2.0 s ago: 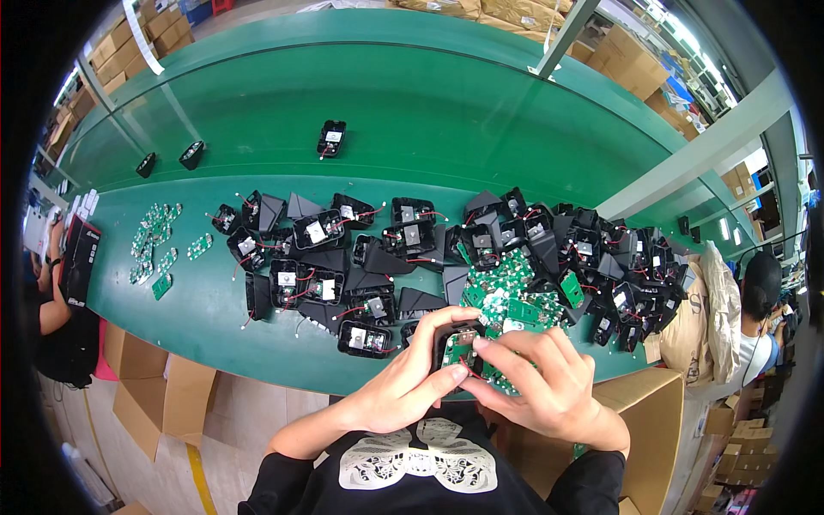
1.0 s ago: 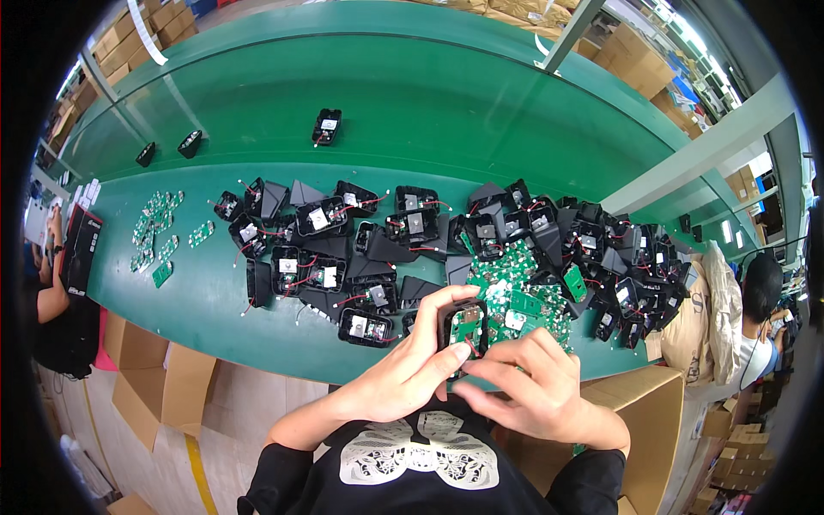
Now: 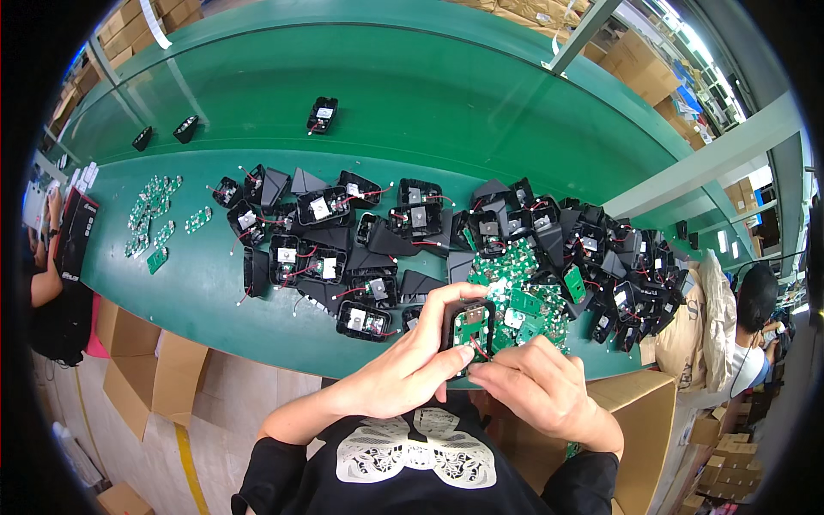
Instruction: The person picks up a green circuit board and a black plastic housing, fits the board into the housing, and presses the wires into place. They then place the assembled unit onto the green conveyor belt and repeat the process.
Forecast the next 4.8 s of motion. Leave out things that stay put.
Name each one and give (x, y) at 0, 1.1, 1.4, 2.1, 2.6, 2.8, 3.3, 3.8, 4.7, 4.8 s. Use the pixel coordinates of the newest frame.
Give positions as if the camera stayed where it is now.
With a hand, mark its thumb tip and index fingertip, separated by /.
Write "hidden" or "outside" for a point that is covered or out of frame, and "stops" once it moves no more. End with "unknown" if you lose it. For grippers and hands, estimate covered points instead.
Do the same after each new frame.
green circuit board: (470, 332) (467, 338) (468, 340) (469, 345) (476, 345) (478, 344) (474, 350) (477, 339) (473, 354) (471, 354)
left hand: (469, 346)/(474, 283) (456, 349)/(475, 285) (452, 352)/(487, 278) (468, 373)/(474, 294) (471, 374)/(483, 292) (472, 374)/(484, 294) (472, 380)/(485, 301) (471, 355)/(477, 284) (469, 368)/(476, 292) (470, 367)/(472, 291)
right hand: (487, 377)/(481, 365) (478, 337)/(494, 282) (471, 366)/(478, 349) (492, 356)/(490, 347) (489, 358)/(497, 352) (491, 358)/(493, 350) (499, 364)/(486, 362) (487, 337)/(490, 322) (487, 348)/(491, 332) (488, 348)/(482, 334)

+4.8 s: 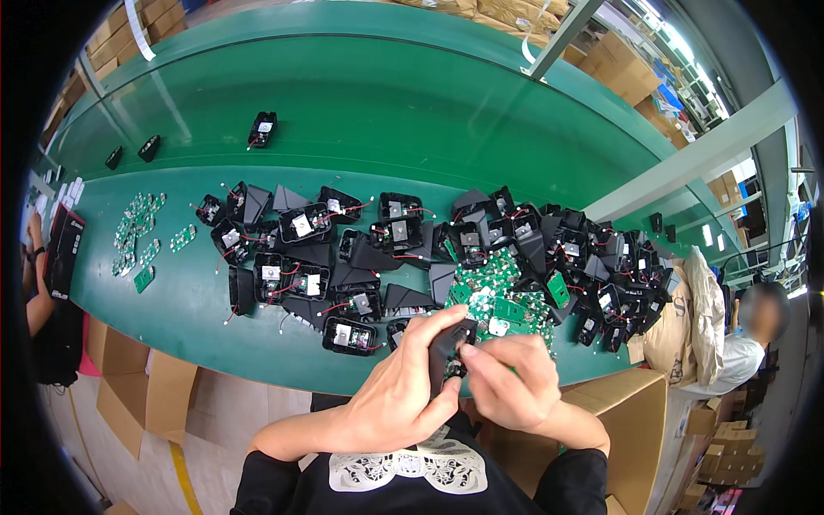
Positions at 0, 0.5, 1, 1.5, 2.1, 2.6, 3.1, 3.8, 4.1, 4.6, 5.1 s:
black plastic housing: (451, 353) (446, 354) (434, 348) (422, 335) (358, 157) (270, 120) stops
green circuit board: (455, 366) (451, 364) (437, 359) (424, 342) (355, 154) (271, 116) stops
black plastic housing: (263, 129) (263, 129) (263, 129) (263, 129) (263, 129) (263, 129) (250, 120) (408, 297) (446, 339) stops
green circuit board: hidden hidden hidden hidden hidden hidden hidden (505, 294) (492, 355) (464, 360) (454, 350)
left hand: (455, 378)/(453, 304) (452, 381)/(448, 306) (443, 377)/(438, 297) (434, 360)/(416, 287) (353, 153)/(347, 136) (256, 106)/(275, 86) (218, 147)/(219, 127) (406, 300)/(415, 263) (447, 351)/(458, 304) (455, 366)/(467, 304) (457, 362)/(455, 307)
right hand: (472, 358)/(465, 346) (469, 365)/(459, 356) (451, 358)/(455, 339) (445, 347)/(445, 327) (514, 302)/(515, 285) (527, 268)/(526, 255) (509, 302)/(508, 282) (513, 314)/(510, 333) (502, 371)/(495, 395) (477, 370)/(470, 385) (468, 374)/(467, 392)

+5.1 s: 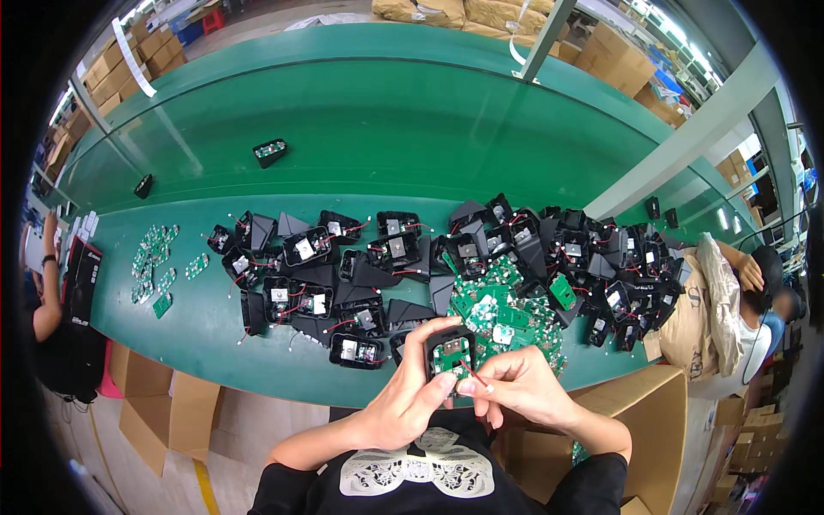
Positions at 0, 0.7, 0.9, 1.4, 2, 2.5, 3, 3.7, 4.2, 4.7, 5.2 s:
black plastic housing: (449, 355) (451, 356) (445, 352) (458, 362) (466, 369) (474, 369) (475, 374) (456, 353) (456, 366) (456, 364) (448, 365)
green circuit board: (451, 359) (449, 359) (443, 357) (454, 363) (467, 370) (478, 371) (484, 378) (469, 375) (459, 372) (459, 367) (456, 376)
left hand: (452, 371)/(449, 318) (443, 362)/(450, 322) (434, 357)/(446, 312) (429, 377)/(474, 325) (468, 399)/(464, 328) (476, 401)/(474, 330) (474, 401)/(475, 330) (446, 356)/(467, 323) (456, 400)/(457, 326) (461, 398)/(452, 326) (462, 388)/(442, 325)
right hand: (467, 382)/(468, 400) (445, 375)/(457, 327) (465, 367)/(461, 332) (473, 385)/(468, 381) (478, 388)/(477, 369) (481, 392)/(484, 372) (483, 393)/(485, 378) (481, 363)/(473, 348) (478, 373)/(464, 364) (478, 380)/(463, 364) (465, 381)/(470, 361)

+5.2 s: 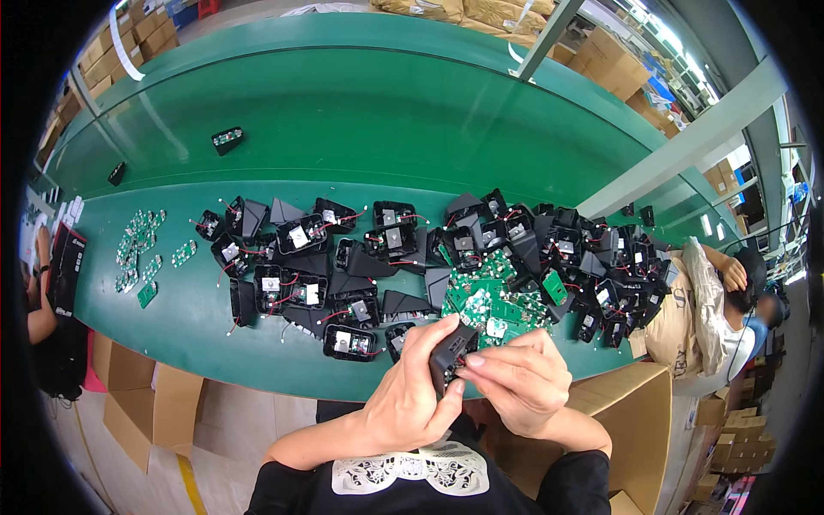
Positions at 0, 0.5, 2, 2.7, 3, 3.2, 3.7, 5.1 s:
black plastic housing: (452, 357) (449, 361) (411, 310) (247, 137) stops
green circuit board: (456, 368) (447, 375) (410, 308) (268, 162) (243, 134) stops
black plastic housing: (394, 214) (394, 214) (394, 214) (394, 214) (399, 218) (394, 203) (418, 282) (433, 331)
left hand: (462, 380)/(446, 316) (459, 382)/(440, 319) (406, 299)/(411, 260) (321, 141)/(337, 111) (384, 230)/(400, 211) (381, 210)/(387, 193) (415, 300)/(417, 254) (437, 345)/(427, 288)
right hand: (464, 373)/(472, 353) (469, 376)/(459, 364) (517, 317)/(506, 306) (516, 280)/(512, 268) (504, 311)/(505, 300) (486, 318)/(479, 294) (493, 307)/(495, 301) (460, 342)/(450, 329)

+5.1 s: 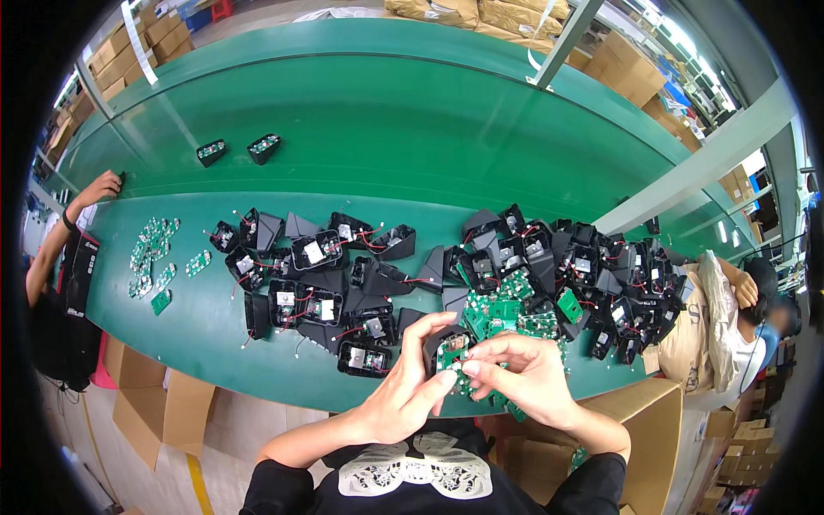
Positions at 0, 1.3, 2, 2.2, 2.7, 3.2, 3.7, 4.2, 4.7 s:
black plastic housing: (448, 355) (450, 362) (456, 364) (457, 365) (457, 365) (461, 378) (457, 362) (471, 382) (475, 381)
green circuit board: (455, 359) (460, 365) (461, 367) (461, 368) (455, 363) (458, 366) (461, 369) (471, 382) (477, 381)
left hand: (451, 368)/(443, 310) (458, 375)/(441, 312) (462, 377)/(452, 323) (462, 378)/(451, 325) (451, 364)/(454, 317) (436, 384)/(490, 351) (448, 380)/(459, 312) (473, 411)/(473, 341) (480, 414)/(471, 343)
right hand: (474, 365)/(465, 351) (484, 372)/(486, 362) (482, 379)/(482, 365) (481, 382)/(486, 368) (463, 386)/(462, 332) (489, 389)/(480, 402) (483, 389)/(475, 384) (481, 401)/(483, 388) (488, 397)/(487, 393)

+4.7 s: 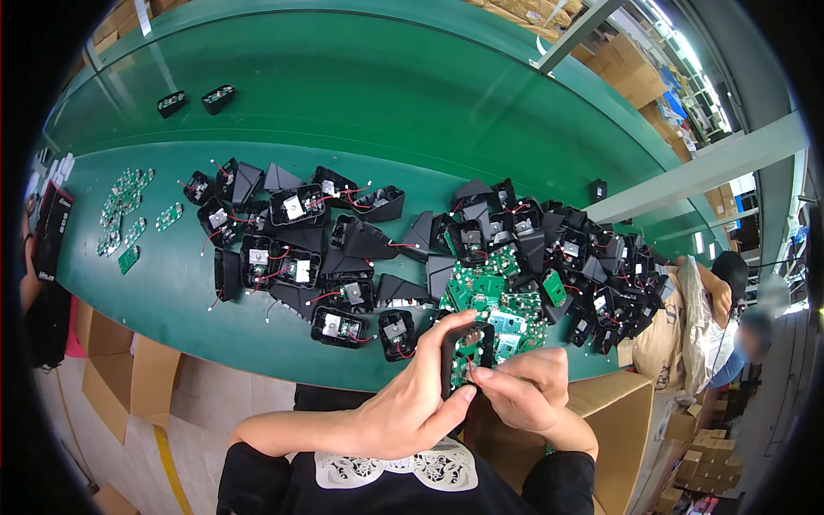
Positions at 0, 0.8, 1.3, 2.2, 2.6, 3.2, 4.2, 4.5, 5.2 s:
black plastic housing: (466, 358) (463, 358) (453, 336) (458, 358) (460, 364) (456, 373) (428, 329) (412, 261) (296, 83)
green circuit board: (466, 358) (466, 370) (464, 369) (461, 367) (460, 371) (459, 378) (428, 327) (412, 258) (296, 81)
left hand: (468, 394)/(461, 316) (455, 382)/(464, 316) (438, 352)/(467, 300) (452, 387)/(457, 306) (452, 388)/(454, 310) (450, 393)/(453, 317) (425, 340)/(430, 280) (409, 268)/(407, 220) (389, 200)/(411, 158)
right hand: (473, 375)/(477, 372) (470, 374)/(474, 364) (498, 342)/(487, 331) (478, 365)/(470, 347) (472, 376)/(466, 360) (467, 388)/(461, 377) (504, 348)/(491, 314) (516, 339)/(503, 310) (504, 313)/(509, 300)

